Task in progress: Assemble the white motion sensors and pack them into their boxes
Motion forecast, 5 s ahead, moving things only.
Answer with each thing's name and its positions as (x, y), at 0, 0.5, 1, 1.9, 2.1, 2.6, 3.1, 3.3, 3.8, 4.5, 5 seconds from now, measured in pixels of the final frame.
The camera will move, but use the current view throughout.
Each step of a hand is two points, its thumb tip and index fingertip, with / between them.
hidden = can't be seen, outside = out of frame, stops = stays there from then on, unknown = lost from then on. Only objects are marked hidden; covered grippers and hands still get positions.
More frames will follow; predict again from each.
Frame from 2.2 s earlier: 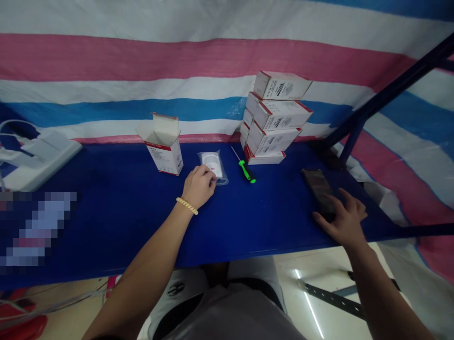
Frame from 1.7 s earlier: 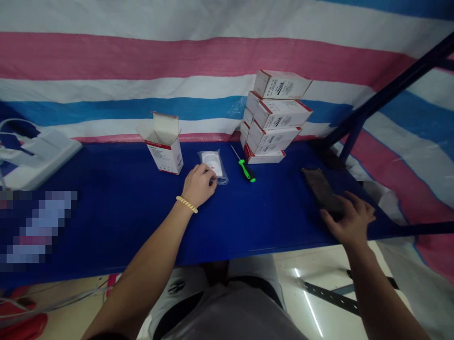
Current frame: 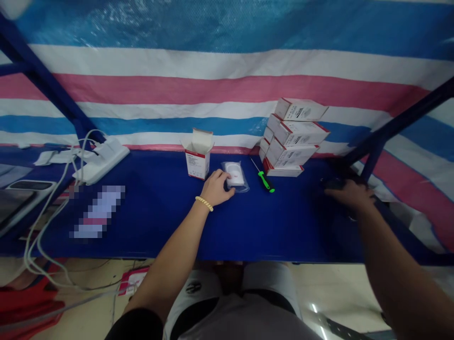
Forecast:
white and red cardboard box: (198, 160) (198, 160) (198, 160) (198, 160) (198, 160) (198, 160) (198, 160) (198, 160) (197, 157) (232, 180) (236, 177)
white motion sensor: (235, 175) (235, 174) (236, 175) (237, 183) (236, 185) (243, 196) (243, 196) (242, 196) (252, 184) (260, 179) (260, 174)
clear plastic bag: (236, 177) (235, 177) (235, 176) (236, 183) (236, 184) (245, 197) (244, 198) (243, 198) (251, 186) (259, 180) (260, 175)
left hand: (232, 187)/(230, 180) (229, 190)/(233, 182) (231, 180)/(234, 181) (230, 183)/(230, 186) (231, 186)/(230, 188) (238, 193)/(238, 195) (243, 190)/(239, 191) (235, 176)/(231, 175) (209, 167)/(189, 156) (223, 188)/(232, 166) (236, 190)/(232, 166)
right hand: (323, 184)/(338, 182) (251, 189)/(240, 179) (243, 185)/(241, 185) (244, 186)/(242, 188) (243, 187)/(243, 186) (236, 208)/(246, 172) (238, 206)/(241, 185) (237, 201)/(244, 185) (248, 183)/(254, 178) (252, 178)/(267, 170) (259, 175)/(270, 167)

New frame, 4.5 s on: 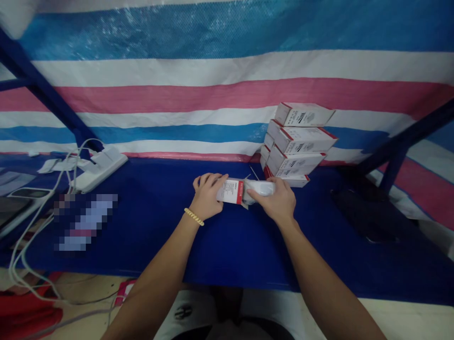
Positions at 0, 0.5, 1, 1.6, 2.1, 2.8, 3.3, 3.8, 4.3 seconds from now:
white and red cardboard box: (228, 191) (233, 188) (234, 182) (231, 188) (239, 201) (242, 204) (245, 201) (240, 200) (227, 188)
white motion sensor: (260, 190) (259, 185) (252, 174) hidden hidden hidden hidden hidden hidden
left hand: (218, 199)/(228, 175) (232, 202)/(228, 176) (234, 196)/(223, 173) (238, 202)/(219, 179) (237, 202)/(232, 181) (241, 203)/(235, 179) (243, 204)/(240, 183) (237, 199)/(234, 183) (223, 189)/(215, 176)
right hand: (249, 189)/(267, 180) (257, 187)/(270, 177) (247, 192)/(250, 178) (244, 199)/(257, 170) (249, 197)/(246, 180) (257, 192)/(252, 184) (259, 190)/(262, 179) (247, 199)/(246, 182) (234, 211)/(239, 177)

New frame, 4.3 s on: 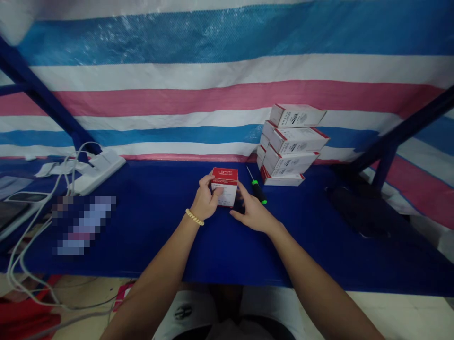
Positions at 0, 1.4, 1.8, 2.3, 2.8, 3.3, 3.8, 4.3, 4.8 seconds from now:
white and red cardboard box: (224, 188) (229, 186) (232, 193) (269, 163) (308, 124) (310, 129) stops
green and black screwdriver: (256, 188) (256, 188) (256, 188) (256, 188) (256, 188) (252, 191) (250, 191) (237, 199) (239, 192)
left hand: (220, 189)/(212, 176) (232, 201)/(222, 176) (231, 204)/(229, 179) (209, 177)/(213, 170) (209, 176)/(206, 172) (221, 187)/(220, 184) (226, 197)/(226, 189) (217, 190)/(222, 189) (211, 185)/(213, 185)
right hand: (231, 211)/(236, 177) (233, 205)/(241, 176) (247, 193)/(248, 178) (292, 162)/(292, 157) (340, 113)/(346, 121) (254, 180)/(256, 185) (252, 190)/(249, 185) (240, 195)/(239, 189) (246, 188)/(249, 178)

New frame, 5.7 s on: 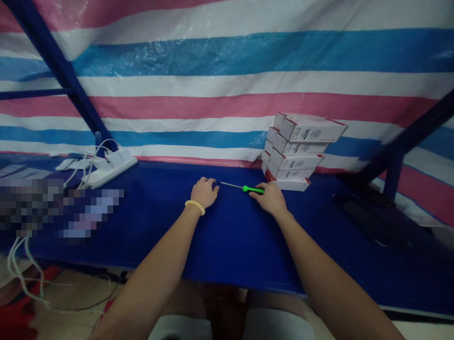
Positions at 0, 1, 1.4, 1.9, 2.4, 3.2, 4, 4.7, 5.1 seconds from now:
white and red cardboard box: (312, 130) (312, 130) (311, 126) (245, 168) (233, 181) (227, 185) (220, 184) (219, 183) (218, 181)
green and black screwdriver: (248, 189) (265, 185) stops
left hand: (217, 185)/(215, 181) (215, 182)/(210, 188) (215, 182)/(210, 187) (217, 173)/(220, 182) (233, 194)/(225, 172) (237, 197)/(234, 172) (242, 196)/(238, 181) (234, 194)/(235, 169) (231, 191)/(226, 161)
right hand: (251, 192)/(255, 188) (287, 165)/(302, 158) (288, 133)/(334, 122) (237, 192)/(261, 160) (229, 199)/(243, 173) (241, 184)/(244, 181) (253, 184)/(249, 176) (238, 195)/(237, 188) (237, 189)/(233, 181)

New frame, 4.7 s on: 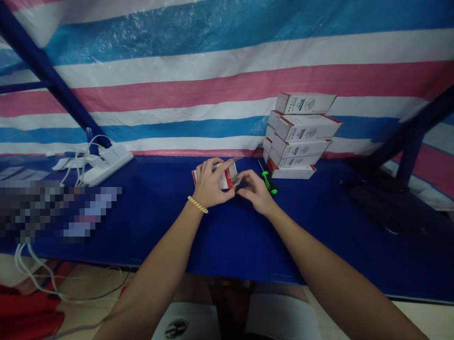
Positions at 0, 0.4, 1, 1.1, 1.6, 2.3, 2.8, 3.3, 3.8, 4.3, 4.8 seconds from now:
white and red cardboard box: (216, 176) (215, 174) (216, 175) (216, 175) (217, 174) (217, 181) (213, 177) (209, 176) (198, 176) (192, 178) (192, 178)
white motion sensor: hidden hidden hidden hidden hidden hidden (241, 177) (246, 176) (244, 180) (246, 179) (251, 175)
left hand: (233, 186)/(232, 161) (230, 184)/(223, 152) (231, 193)/(227, 156) (232, 189)/(225, 156) (229, 186)/(227, 160) (229, 190)/(237, 168) (225, 187)/(232, 164) (225, 186)/(227, 160) (216, 182)/(213, 162) (236, 182)/(231, 164) (223, 173)/(214, 168)
right hand: (237, 188)/(236, 180) (236, 182)/(231, 173) (235, 185)/(233, 171) (235, 185)/(233, 171) (235, 183)/(233, 179) (241, 187)/(236, 187) (246, 181)/(249, 185) (246, 176)/(251, 175) (249, 174)/(252, 175) (252, 173)/(254, 175) (259, 169)/(262, 170)

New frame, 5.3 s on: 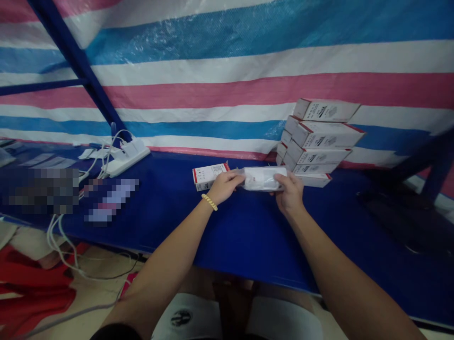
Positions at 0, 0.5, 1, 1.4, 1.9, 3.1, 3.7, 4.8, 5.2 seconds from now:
white motion sensor: (264, 178) (256, 176) (232, 155) (243, 167) (246, 169) (243, 180) (247, 181) (240, 181) (226, 174)
clear plastic bag: (260, 178) (262, 177) (270, 158) (273, 165) (271, 169) (267, 168) (269, 169) (264, 170) (260, 175)
left hand: (244, 176)/(246, 183) (246, 177)/(246, 173) (219, 156)/(222, 159) (232, 163)/(233, 164) (234, 166)/(236, 166) (241, 186)/(245, 167) (247, 188)/(246, 168) (237, 187)/(242, 169) (223, 180)/(228, 163)
right hand: (274, 173)/(276, 174) (272, 173)/(268, 174) (293, 159)/(290, 168) (287, 160)/(281, 164) (271, 167)/(270, 175) (259, 176)/(264, 180) (262, 179)/(267, 185) (260, 181)/(262, 187) (292, 169)/(294, 178)

